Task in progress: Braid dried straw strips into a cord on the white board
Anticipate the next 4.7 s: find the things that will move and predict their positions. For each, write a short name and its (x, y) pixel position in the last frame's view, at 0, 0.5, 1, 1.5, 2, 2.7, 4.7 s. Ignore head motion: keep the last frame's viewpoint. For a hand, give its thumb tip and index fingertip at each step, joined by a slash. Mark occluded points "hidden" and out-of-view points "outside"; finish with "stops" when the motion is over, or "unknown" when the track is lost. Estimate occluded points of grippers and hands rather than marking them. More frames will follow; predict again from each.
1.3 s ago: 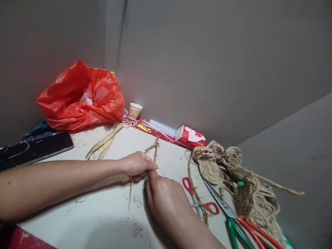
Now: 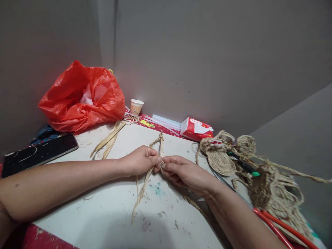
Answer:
left hand: (165, 160)/(160, 169) (167, 157)/(156, 162) (170, 161)/(160, 167) (155, 156)/(150, 163) (156, 196)/(157, 194) (158, 160)/(158, 169) unknown
right hand: (161, 166)/(164, 172) (158, 158)/(166, 167) (162, 163)/(168, 170) (158, 155)/(166, 167) (156, 155)/(160, 168) (156, 161)/(161, 171) (121, 105)/(123, 109)

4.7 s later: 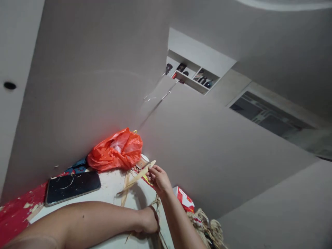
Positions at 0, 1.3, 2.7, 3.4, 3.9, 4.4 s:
braided straw cord: hidden (164, 215) (161, 215) (157, 234) (160, 212) (165, 216)
long dried straw strip: (139, 176) outside hidden (160, 226) outside outside
short dried straw strip: hidden hidden hidden (140, 218) (107, 196) (107, 196)
right hand: (149, 165)/(147, 166) (161, 233)/(161, 241) unknown

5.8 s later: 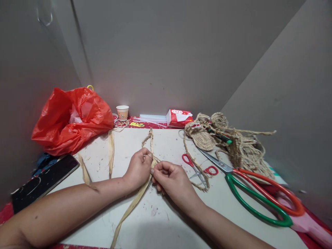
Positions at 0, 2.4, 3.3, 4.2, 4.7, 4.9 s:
long dried straw strip: (135, 201) (161, 171) hidden hidden hidden hidden
right hand: (152, 170)/(155, 176) (167, 181)/(161, 167) (133, 136)/(140, 148) (163, 153)/(166, 159) (160, 154)/(160, 160) (159, 155)/(164, 165)

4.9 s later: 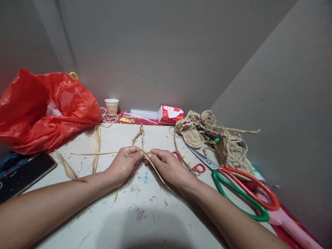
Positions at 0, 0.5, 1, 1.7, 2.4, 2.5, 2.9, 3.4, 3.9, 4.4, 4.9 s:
right hand: (147, 154)/(152, 165) (152, 157)/(156, 168) (156, 156)/(157, 165) (176, 138)/(174, 143) (150, 160)/(147, 161) (151, 160)/(148, 161) (151, 159)/(147, 161) (151, 155)/(149, 159) (147, 158)/(149, 168) (149, 166)/(148, 168) (140, 179)/(147, 187)

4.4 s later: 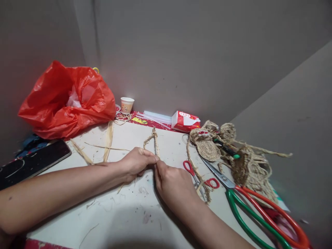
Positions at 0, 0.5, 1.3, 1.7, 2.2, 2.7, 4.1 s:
left hand: (161, 159)/(159, 165) (157, 155)/(153, 163) (159, 154)/(154, 165) (156, 154)/(156, 163) (151, 159)/(152, 167) (147, 187)/(153, 180) (160, 161)/(154, 167)
right hand: (160, 169)/(157, 171) (154, 181)/(159, 190) (154, 153)/(154, 164) (156, 156)/(160, 167) (156, 155)/(159, 168) (158, 157)/(161, 169) (162, 164)/(168, 176)

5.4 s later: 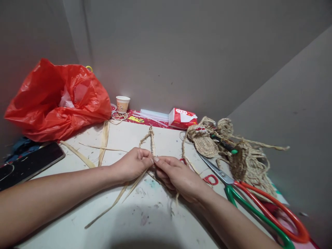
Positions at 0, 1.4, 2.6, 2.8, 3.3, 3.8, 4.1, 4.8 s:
left hand: (160, 161)/(155, 169) (155, 161)/(158, 165) (156, 164)/(149, 169) (157, 163)/(152, 168) (161, 161)/(151, 169) (156, 163)/(152, 170) (153, 173)/(151, 178) (157, 162)/(157, 171)
right hand: (151, 156)/(159, 174) (155, 161)/(159, 171) (153, 172)/(156, 184) (153, 180)/(151, 184) (157, 156)/(160, 170) (155, 160)/(168, 175) (153, 161)/(166, 177) (156, 160)/(161, 172)

